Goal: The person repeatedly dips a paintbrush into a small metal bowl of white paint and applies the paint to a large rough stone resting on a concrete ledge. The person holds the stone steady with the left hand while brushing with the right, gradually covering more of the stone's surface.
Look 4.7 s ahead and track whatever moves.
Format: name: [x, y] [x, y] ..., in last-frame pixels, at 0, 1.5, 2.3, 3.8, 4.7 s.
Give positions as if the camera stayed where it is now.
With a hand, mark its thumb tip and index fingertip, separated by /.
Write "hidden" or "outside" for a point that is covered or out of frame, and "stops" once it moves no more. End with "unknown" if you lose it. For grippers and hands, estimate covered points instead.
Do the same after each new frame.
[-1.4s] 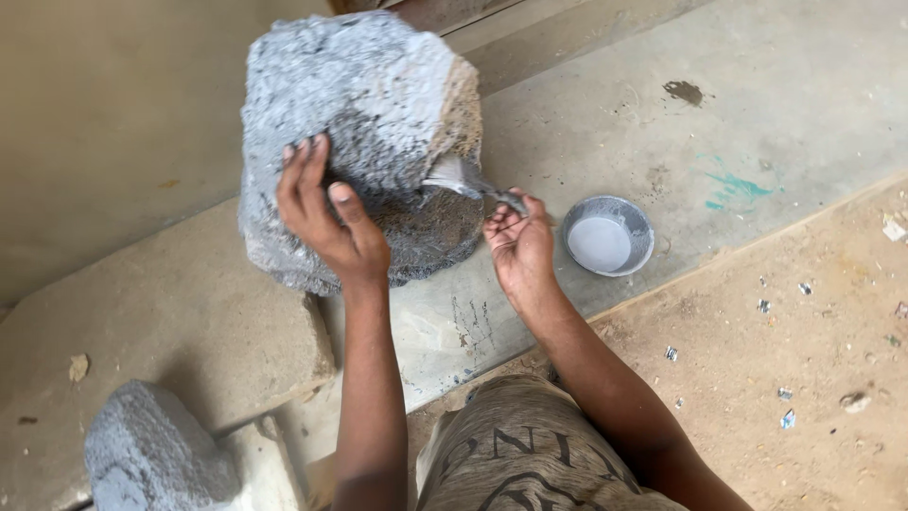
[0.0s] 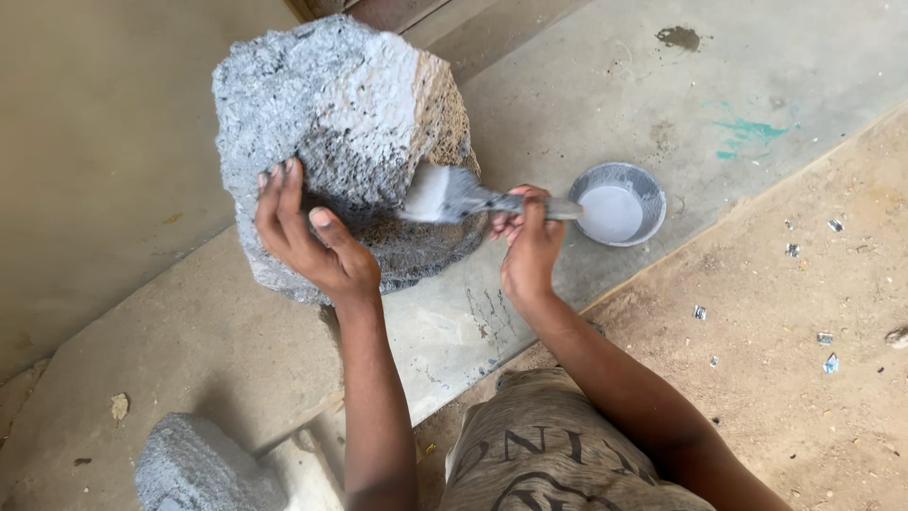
paintbrush with grey handle: [482, 202] [491, 193] [528, 167] [490, 181] [479, 161]
large rough grey stone: [348, 156] [343, 186] [333, 189] hidden [361, 166]
left hand: [314, 214]/[293, 166] [343, 206]/[314, 163] [367, 176]/[342, 122] unknown
right hand: [520, 196]/[504, 197] [535, 210]/[527, 186] [557, 192]/[547, 160] [498, 190]/[493, 181] [513, 178]/[506, 158]

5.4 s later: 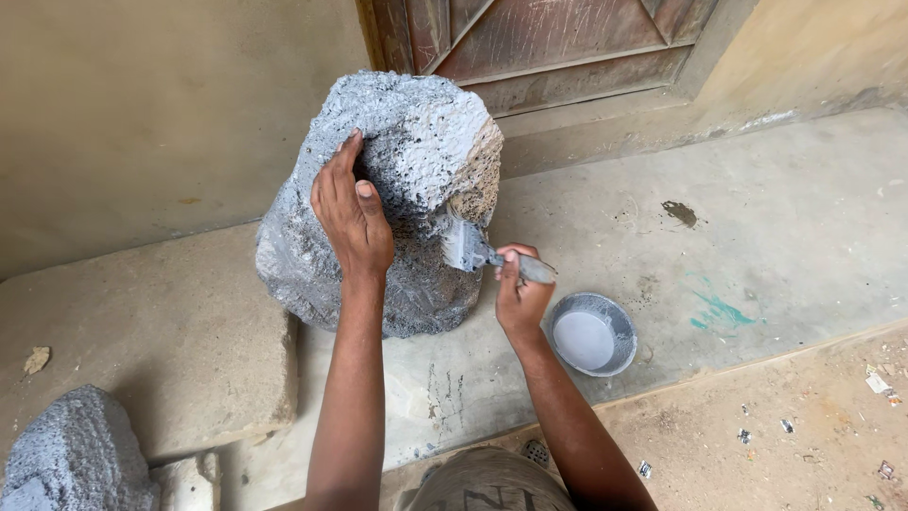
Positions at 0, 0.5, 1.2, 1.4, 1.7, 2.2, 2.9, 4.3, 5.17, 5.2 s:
paintbrush with grey handle: [488, 255] [468, 294] [471, 285] [478, 280] [464, 277] [472, 277] [473, 281] [503, 298] [495, 254] [492, 253]
large rough grey stone: [383, 206] [388, 204] [378, 212] [377, 219] [377, 227] [372, 223] [379, 229] [357, 235] [367, 218] [367, 218]
left hand: [360, 183]/[358, 136] [358, 188]/[357, 142] [367, 191]/[367, 147] [367, 191]/[367, 147] [367, 191]/[368, 147] [364, 191]/[365, 146] [360, 192]/[359, 147] [352, 209]/[368, 149] [347, 180]/[353, 143] [340, 174]/[344, 134]
right hand: [522, 261]/[511, 257] [472, 306]/[469, 293] [482, 306]/[480, 298] [487, 303]/[486, 295] [482, 308]/[480, 298] [486, 307]/[482, 296] [492, 306]/[487, 295] [522, 316]/[520, 309] [509, 267]/[511, 253] [504, 265]/[505, 252]

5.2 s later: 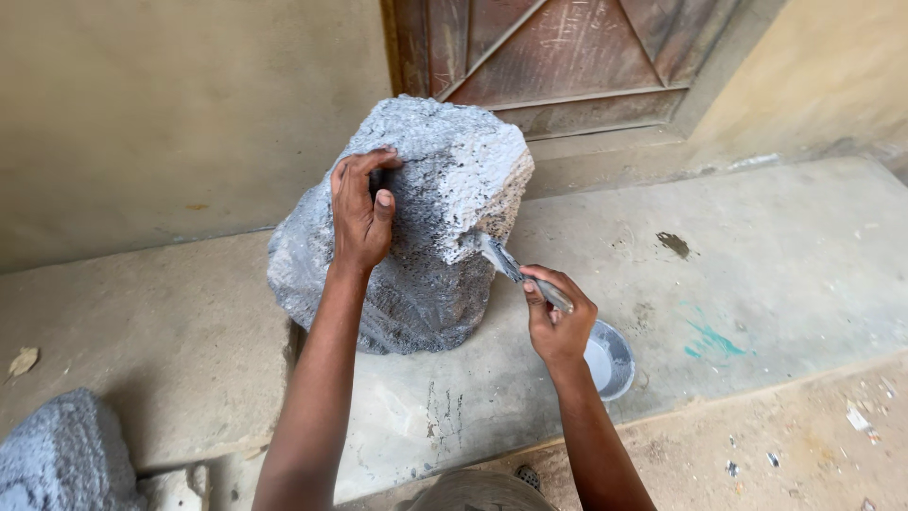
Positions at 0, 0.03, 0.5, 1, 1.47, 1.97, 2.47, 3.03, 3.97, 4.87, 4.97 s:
paintbrush with grey handle: [514, 270] [511, 268] [496, 264] [497, 266] [496, 273] [520, 258] [602, 273] [540, 152] [595, 113] [567, 186] [585, 188]
large rough grey stone: [402, 227] [401, 227] [403, 230] [409, 229] [424, 225] [435, 225] [446, 225] [384, 243] [374, 244] [369, 251] [368, 252]
left hand: [389, 190]/[391, 156] [383, 185]/[384, 148] [388, 146]/[374, 114] [390, 160]/[379, 77] [396, 154]/[399, 105] unknown
right hand: [526, 282]/[528, 270] [522, 280]/[523, 268] [506, 276]/[504, 268] [504, 276]/[502, 265] [507, 288]/[496, 268] [522, 272]/[519, 264] [631, 291]/[618, 279] [569, 122]/[558, 137] [634, 65]/[614, 89] [611, 169]/[593, 175] [624, 175]/[603, 181]

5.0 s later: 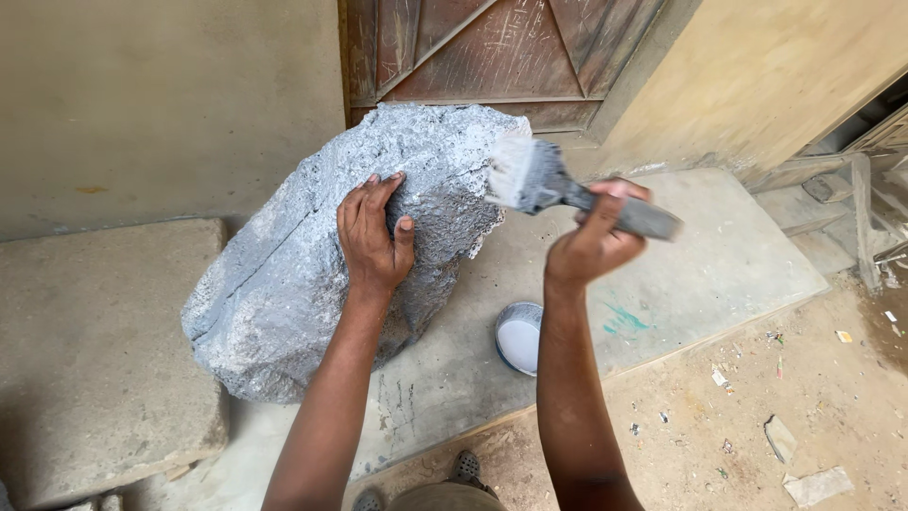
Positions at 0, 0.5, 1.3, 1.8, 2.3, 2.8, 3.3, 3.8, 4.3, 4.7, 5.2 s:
paintbrush with grey handle: [570, 192] [557, 187] [569, 197] [592, 182] [633, 198] [560, 176] [565, 187] [567, 187] [673, 247] [749, 370] [771, 354]
large rough grey stone: [352, 248] [353, 245] [408, 225] [412, 226] [374, 235] [359, 242] [362, 239] [364, 239] [357, 240] stops
right hand: [606, 182]/[585, 186] [569, 177]/[561, 184] [567, 238]/[577, 217] [607, 209]/[637, 206] [638, 211]/[683, 224] [581, 186]/[624, 186] [583, 191]/[621, 197] [583, 182]/[622, 183] [699, 285]/[760, 312] [715, 306]/[755, 285] [697, 363]/[696, 319]

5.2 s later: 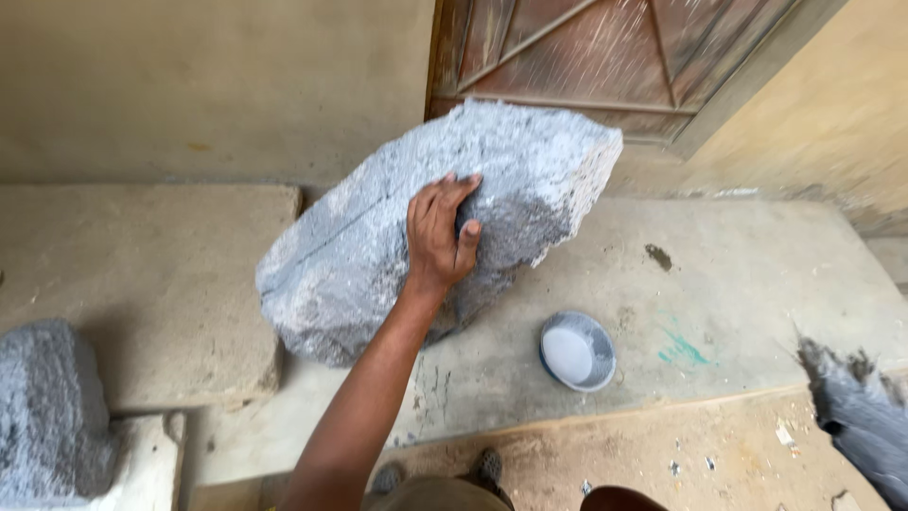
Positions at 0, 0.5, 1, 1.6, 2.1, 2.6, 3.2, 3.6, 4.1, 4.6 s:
paintbrush with grey handle: [865, 426] [757, 278] [576, 168] [502, 149] [527, 150] [531, 124] [761, 57] [672, 313] [621, 368] [583, 358]
large rough grey stone: [426, 227] [430, 228] [420, 239] [421, 245] [416, 240] [419, 238] [450, 229] [479, 220] [458, 216] [372, 245]
left hand: [476, 221]/[473, 183] [473, 222]/[470, 184] [467, 223]/[461, 185] [455, 221]/[439, 177] [450, 222]/[437, 176] [450, 223]/[439, 174] [441, 223]/[425, 173] [423, 238]/[400, 181] [368, 237]/[332, 187] [283, 248]/[280, 249]
right hand: [769, 418]/[776, 369] [761, 314]/[823, 314] [567, 169]/[596, 136] [515, 134]/[508, 119] [537, 115]/[531, 117] [517, 96]/[514, 91] [842, 59]/[850, 39] [705, 307]/[709, 304] [655, 366]/[647, 363] [582, 368]/[577, 351]

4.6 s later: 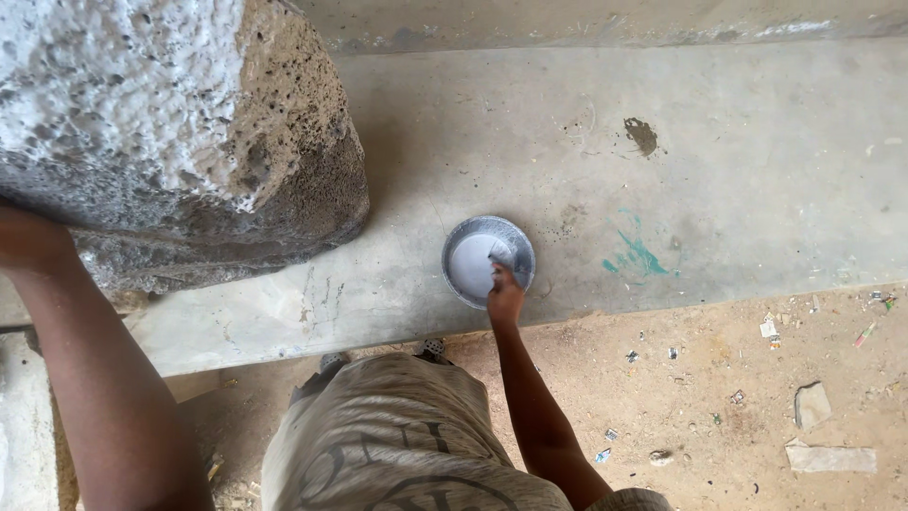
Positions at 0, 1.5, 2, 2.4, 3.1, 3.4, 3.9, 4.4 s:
paintbrush with grey handle: [501, 265] [533, 299] [553, 304] [517, 286] [505, 212] [469, 200] [260, 245] [296, 219]
large rough grey stone: [170, 135] [200, 193] [217, 177] [197, 168] [117, 129] [108, 145] [99, 172] [92, 174]
left hand: outside/[7, 150] outside [10, 141]/[48, 131] unknown
right hand: [498, 276]/[493, 258] [570, 305]/[567, 299] [590, 315]/[590, 309] [537, 308]/[532, 300] [568, 246]/[561, 234] [543, 253]/[544, 235] [314, 315]/[352, 284] [345, 275]/[374, 256]

